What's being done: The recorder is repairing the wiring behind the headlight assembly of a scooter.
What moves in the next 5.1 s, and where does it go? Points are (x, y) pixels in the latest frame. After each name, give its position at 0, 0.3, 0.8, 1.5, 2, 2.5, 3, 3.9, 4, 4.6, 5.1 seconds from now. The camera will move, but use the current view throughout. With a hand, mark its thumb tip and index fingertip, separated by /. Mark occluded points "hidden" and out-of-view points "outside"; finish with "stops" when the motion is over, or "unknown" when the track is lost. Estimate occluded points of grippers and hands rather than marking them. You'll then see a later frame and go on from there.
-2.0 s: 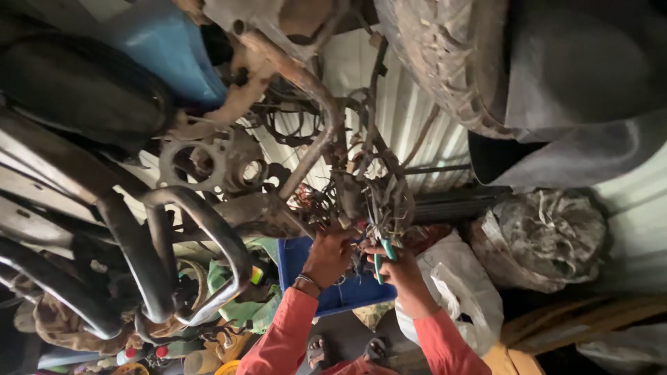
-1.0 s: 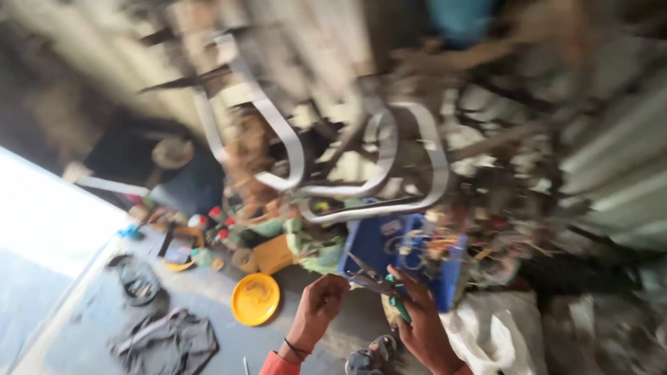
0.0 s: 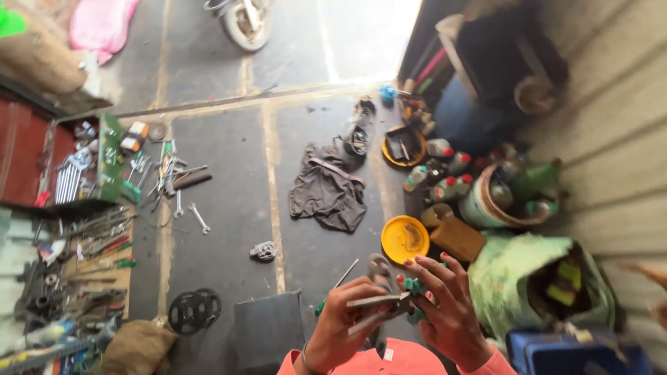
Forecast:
teal-handled needle-nose pliers: (402, 301) (383, 232) (360, 83) (264, 22) outside outside outside outside outside outside outside
left hand: (388, 310)/(391, 300) (370, 244)/(372, 232) (350, 93)/(352, 84) outside outside outside outside outside outside outside outside
right hand: (426, 304)/(410, 292) (384, 223)/(372, 204) (361, 76)/(345, 55) (264, 30)/(262, 22) outside outside outside outside outside outside outside

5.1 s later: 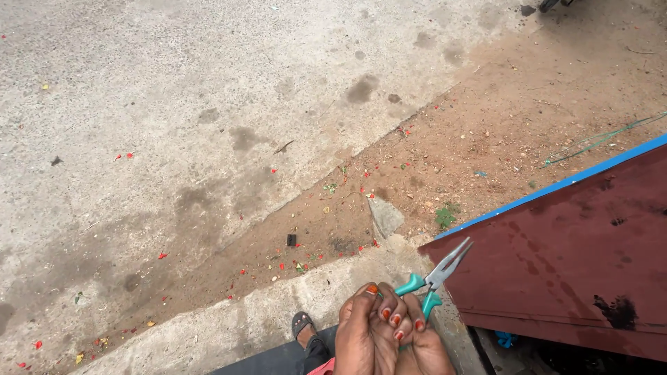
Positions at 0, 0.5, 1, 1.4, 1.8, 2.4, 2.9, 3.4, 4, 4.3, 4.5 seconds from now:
teal-handled needle-nose pliers: (435, 279) (470, 263) (522, 213) (466, 158) (428, 81) outside outside outside outside outside outside
short green wire piece: (413, 304) (417, 265) (485, 216) (442, 157) hidden hidden hidden hidden hidden hidden hidden
left hand: (370, 282)/(381, 299) (409, 262)/(418, 275) (490, 208)/(490, 200) (442, 148)/(443, 148) (419, 54)/(419, 56) outside outside outside outside outside outside
right hand: (398, 322)/(406, 319) (437, 284)/(432, 275) (487, 235)/(485, 233) (448, 169)/(445, 168) (427, 88)/(428, 74) outside outside outside outside outside outside

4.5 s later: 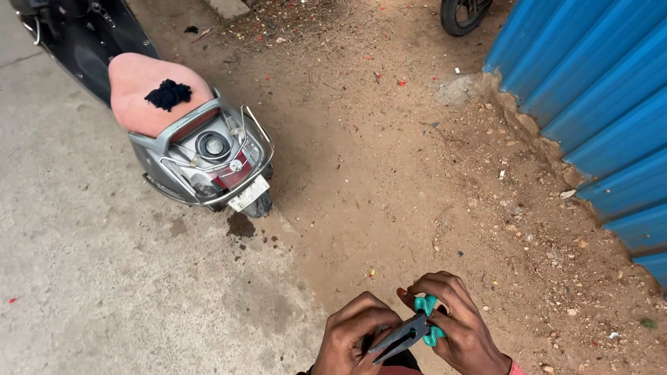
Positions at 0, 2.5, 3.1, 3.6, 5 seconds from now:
teal-handled needle-nose pliers: (416, 328) outside outside outside (128, 64)
short green wire piece: hidden hidden outside outside (114, 2)
left hand: (396, 332)/(398, 321) outside outside outside (116, 1)/(116, 2)
right hand: (415, 323)/(414, 309) outside outside outside outside/(117, 2)

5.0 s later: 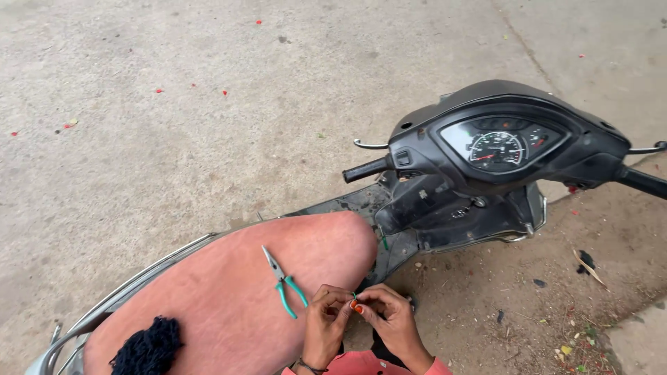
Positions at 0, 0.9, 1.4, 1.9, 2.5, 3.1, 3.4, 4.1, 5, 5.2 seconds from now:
short green wire piece: (354, 297) (466, 297) (465, 298) (463, 300) (475, 313) (481, 317) (485, 319) (466, 304) (467, 340) (469, 327)
left hand: (352, 303)/(352, 300) (467, 304)/(474, 295) unknown
right hand: (363, 306)/(361, 298) (471, 301)/(466, 299) unknown

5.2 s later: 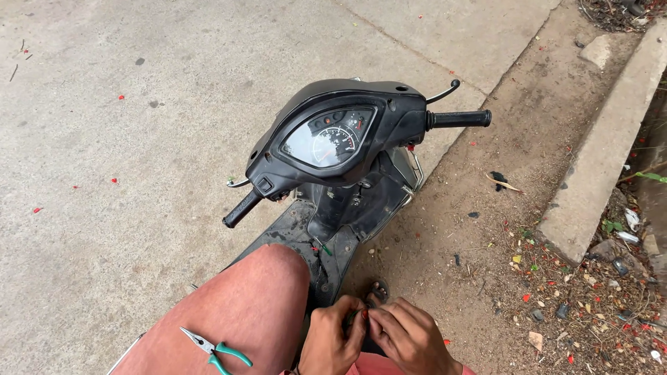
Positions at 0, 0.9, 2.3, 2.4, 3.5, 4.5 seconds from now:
short green wire piece: (367, 310) (375, 309) (378, 304) (380, 303) (435, 189) (466, 187)
left hand: (362, 317)/(363, 309) (367, 318)/(368, 310) (373, 308)/(372, 302) (375, 302)/(375, 299) (403, 185)/(408, 182) (406, 173)/(414, 172)
right hand: (375, 322)/(373, 321) (388, 310)/(382, 316) (383, 306)/(383, 308) (385, 302)/(388, 299) (444, 189)/(438, 190) (465, 192)/(463, 181)

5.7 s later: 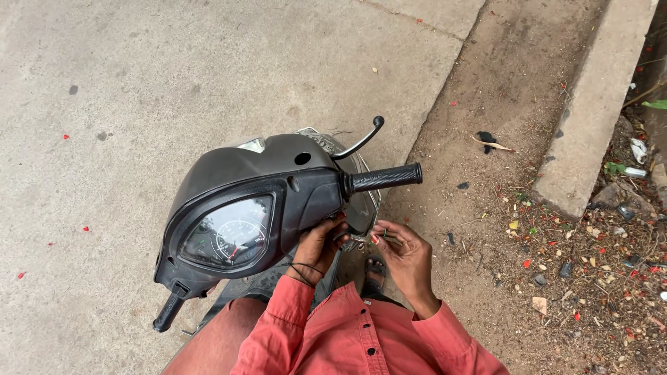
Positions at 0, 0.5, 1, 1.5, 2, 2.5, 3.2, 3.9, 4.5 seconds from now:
short green wire piece: (384, 233) (375, 224) (372, 226) (364, 223) stops
left hand: (334, 220)/(339, 215) (334, 218)/(340, 214) (336, 215)/(341, 214) (337, 207)/(344, 206) stops
right hand: (376, 242)/(379, 222) (374, 227)/(377, 218) (368, 230)/(380, 221) (363, 227)/(375, 221) (364, 223)/(376, 217) (361, 223)/(373, 215) (359, 220)/(363, 218) (355, 223)/(369, 209) (354, 221)/(367, 205)

